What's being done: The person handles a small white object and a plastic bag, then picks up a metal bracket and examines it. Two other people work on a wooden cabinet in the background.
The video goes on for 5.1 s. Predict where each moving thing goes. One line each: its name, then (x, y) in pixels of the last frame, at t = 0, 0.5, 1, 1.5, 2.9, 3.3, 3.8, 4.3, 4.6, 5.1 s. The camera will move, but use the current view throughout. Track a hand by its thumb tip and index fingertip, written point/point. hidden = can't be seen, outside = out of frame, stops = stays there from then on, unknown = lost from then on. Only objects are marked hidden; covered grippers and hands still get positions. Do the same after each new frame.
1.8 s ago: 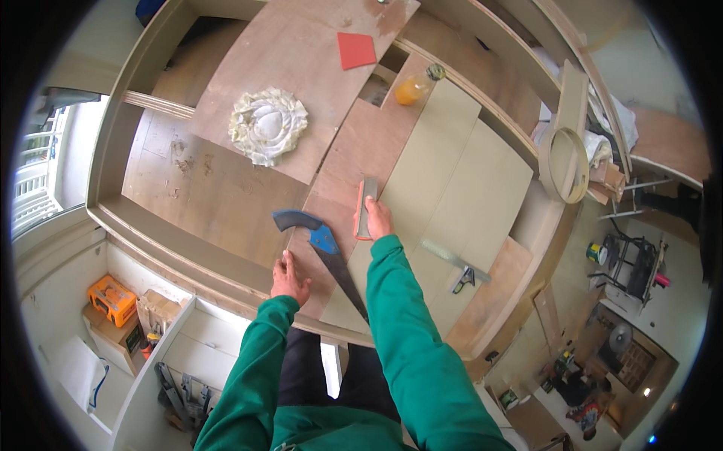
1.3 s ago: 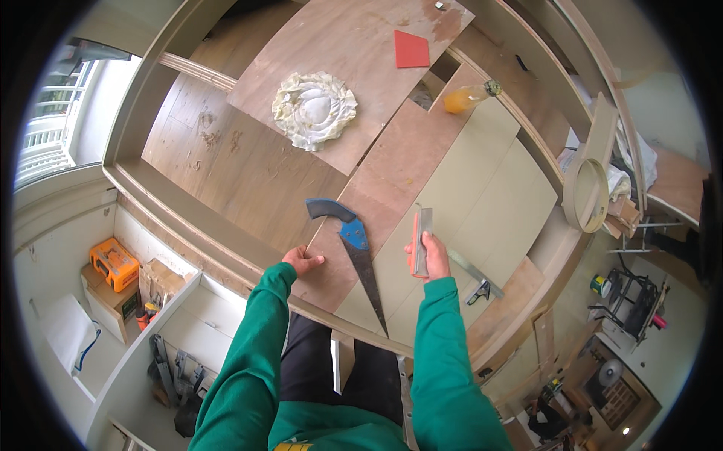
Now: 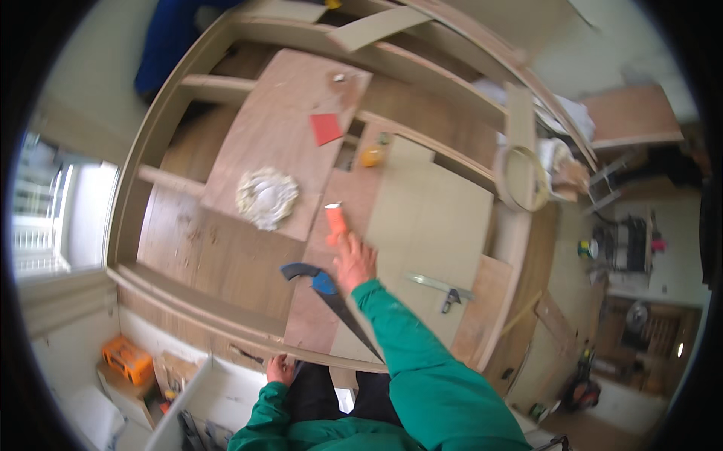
left hand: (290, 364)/(283, 356) (259, 349)/(254, 348) (331, 359)/(327, 351) (327, 326)/(320, 317) outside outside (444, 408)/(444, 405) (401, 386)/(402, 381) (394, 397)/(393, 394) (384, 427)/(386, 423)
right hand: (339, 261)/(344, 236) (385, 398)/(390, 395) (382, 409)/(380, 410) (378, 420)/(371, 420) outside outside outside outside (301, 449)/(297, 441) outside

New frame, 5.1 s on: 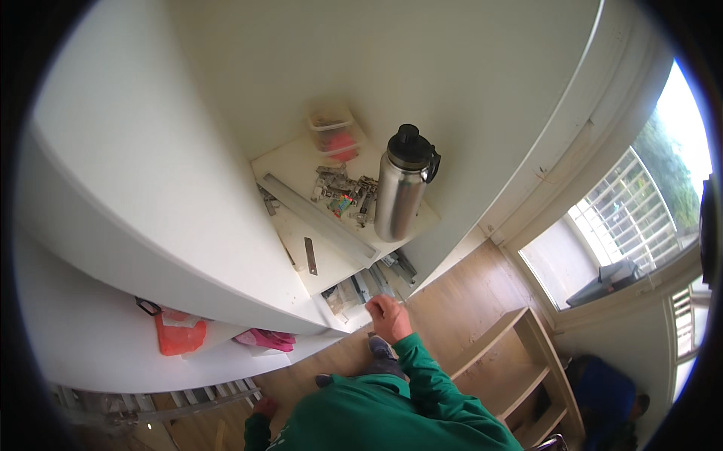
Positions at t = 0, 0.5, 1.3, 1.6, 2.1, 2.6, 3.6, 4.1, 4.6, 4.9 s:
long gray aluminum strip: (317, 216) (307, 213) (296, 194) stops
translucent plastic blade case: hidden hidden hidden hidden hidden (297, 216) (335, 285) (345, 282) (343, 281) (353, 288)
left hand: (276, 404)/(276, 405) (327, 394)/(322, 389) (325, 400)/(320, 396) (323, 397)/(318, 393) (328, 399)/(320, 393) (328, 396)/(322, 390) (340, 291)/(337, 274) (345, 292)/(358, 282) (342, 291)/(357, 283) (353, 297)/(365, 292)
right hand: (368, 310)/(371, 305) (348, 265)/(347, 256) (328, 249)/(331, 236) (324, 253)/(326, 245) (306, 250)/(302, 244) (317, 237)/(312, 232) (359, 300)/(356, 295) (345, 266)/(330, 256) (347, 269)/(330, 253) (356, 269)/(343, 262)

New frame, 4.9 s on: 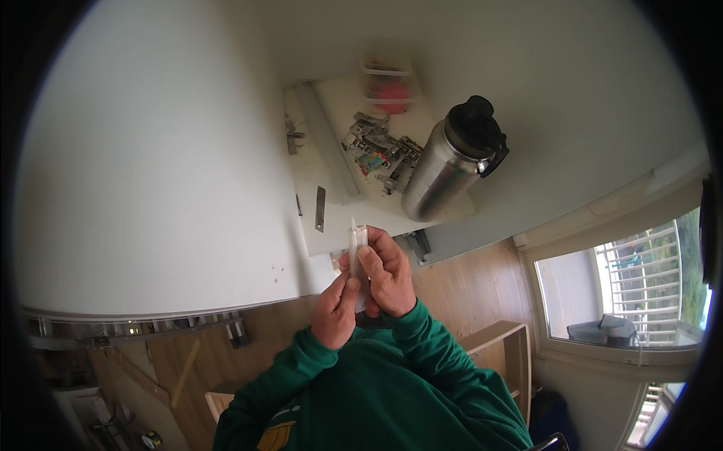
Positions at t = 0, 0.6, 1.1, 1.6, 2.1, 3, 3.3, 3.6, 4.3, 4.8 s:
translucent plastic blade case: (357, 266) (357, 277) (328, 296) (335, 296) (343, 293) (344, 289) (345, 289) (343, 287) (352, 291) (351, 286)
snap-off utility knife blade: (320, 209) (320, 209) (325, 233) (366, 213) (363, 221) (379, 211) (360, 225) (359, 227) (392, 235) (385, 251)
left hand: (354, 277)/(369, 272) (348, 288)/(364, 277) (321, 306)/(334, 297) (329, 304)/(337, 293) (335, 305)/(345, 294) (336, 300)/(343, 285) (337, 297)/(346, 283) (337, 299)/(345, 288) (345, 301)/(348, 280) (346, 297)/(346, 279)
right hand: (367, 248)/(355, 233) (365, 218)/(358, 214) (340, 256)/(330, 237) (377, 209)/(374, 219) (369, 216)/(370, 229) (388, 207)/(383, 219) (369, 217)/(375, 230) (369, 216)/(373, 230) (405, 228)/(395, 237) (409, 246)/(397, 243)

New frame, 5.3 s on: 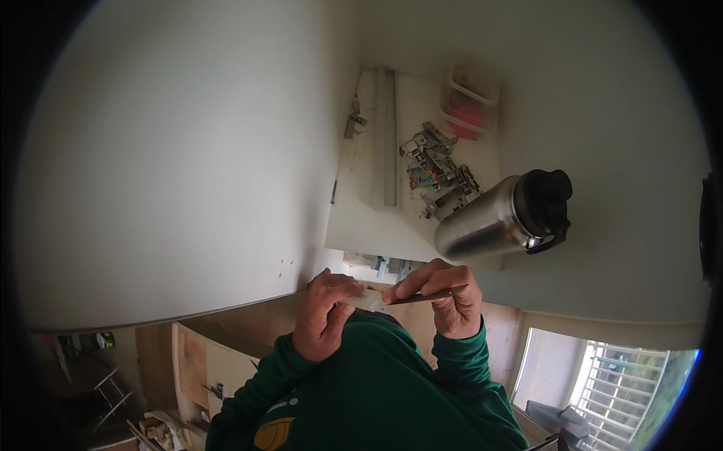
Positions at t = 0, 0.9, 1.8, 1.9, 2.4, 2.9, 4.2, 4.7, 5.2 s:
translucent plastic blade case: (365, 300) (365, 293) (366, 288) (367, 288) (365, 287) (359, 285) stops
snap-off utility knife blade: (423, 298) (401, 257) (389, 259) (388, 259) (385, 255) (377, 257) (370, 261) (362, 271) (360, 274)
left hand: (349, 305)/(357, 291) (351, 299)/(356, 289) (358, 298)/(361, 290) (359, 299)/(361, 290) (361, 293)/(361, 291) (360, 281)/(352, 294) (362, 290)/(359, 294) stops
right hand: (441, 296)/(425, 288) (411, 253)/(407, 266) (408, 240)/(398, 256) (407, 240)/(397, 257) (399, 243)/(390, 256) (388, 246)/(379, 257) (379, 248)/(374, 258) (375, 255)/(370, 254) (374, 267)/(368, 259)

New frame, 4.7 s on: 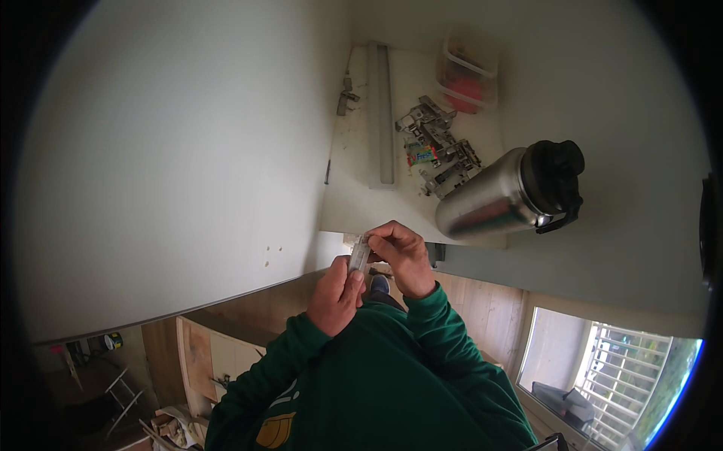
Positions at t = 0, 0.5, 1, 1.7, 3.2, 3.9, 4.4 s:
left hand: (360, 271)/(358, 275) (360, 271)/(359, 272) (355, 268)/(363, 264) (353, 256)/(349, 274) (351, 261)/(360, 269) (349, 257)/(353, 278) (336, 256)/(360, 268)
right hand: (373, 236)/(368, 236) (372, 249)/(366, 241) (370, 253)/(365, 236) (363, 253)/(363, 231) (369, 252)/(370, 230) (366, 257)/(363, 238) (367, 246)/(365, 239)

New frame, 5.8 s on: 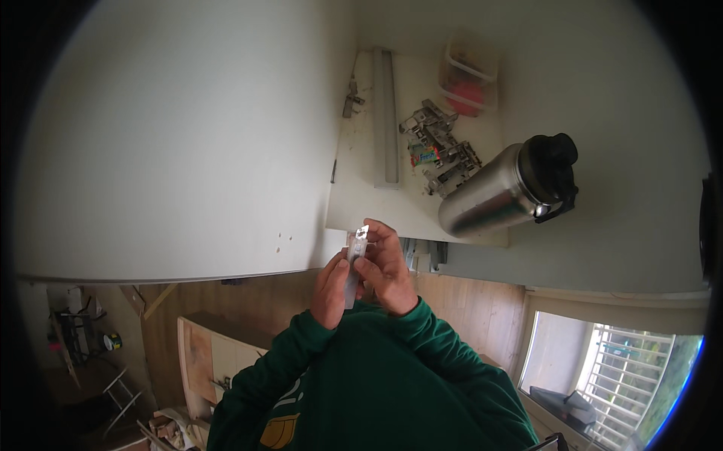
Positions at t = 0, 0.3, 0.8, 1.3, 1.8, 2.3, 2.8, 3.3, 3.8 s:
snap-off utility knife blade: (357, 250) (363, 250) (361, 255) (360, 250) (357, 247) (357, 245) (357, 240) stops
right hand: (361, 257)/(358, 237) (379, 236)/(374, 227) (377, 241)/(372, 237) (366, 255)/(369, 227) (360, 255)/(362, 222) (360, 254)/(363, 225) (359, 247)/(362, 229) (362, 236)/(363, 232) (379, 220)/(374, 213)

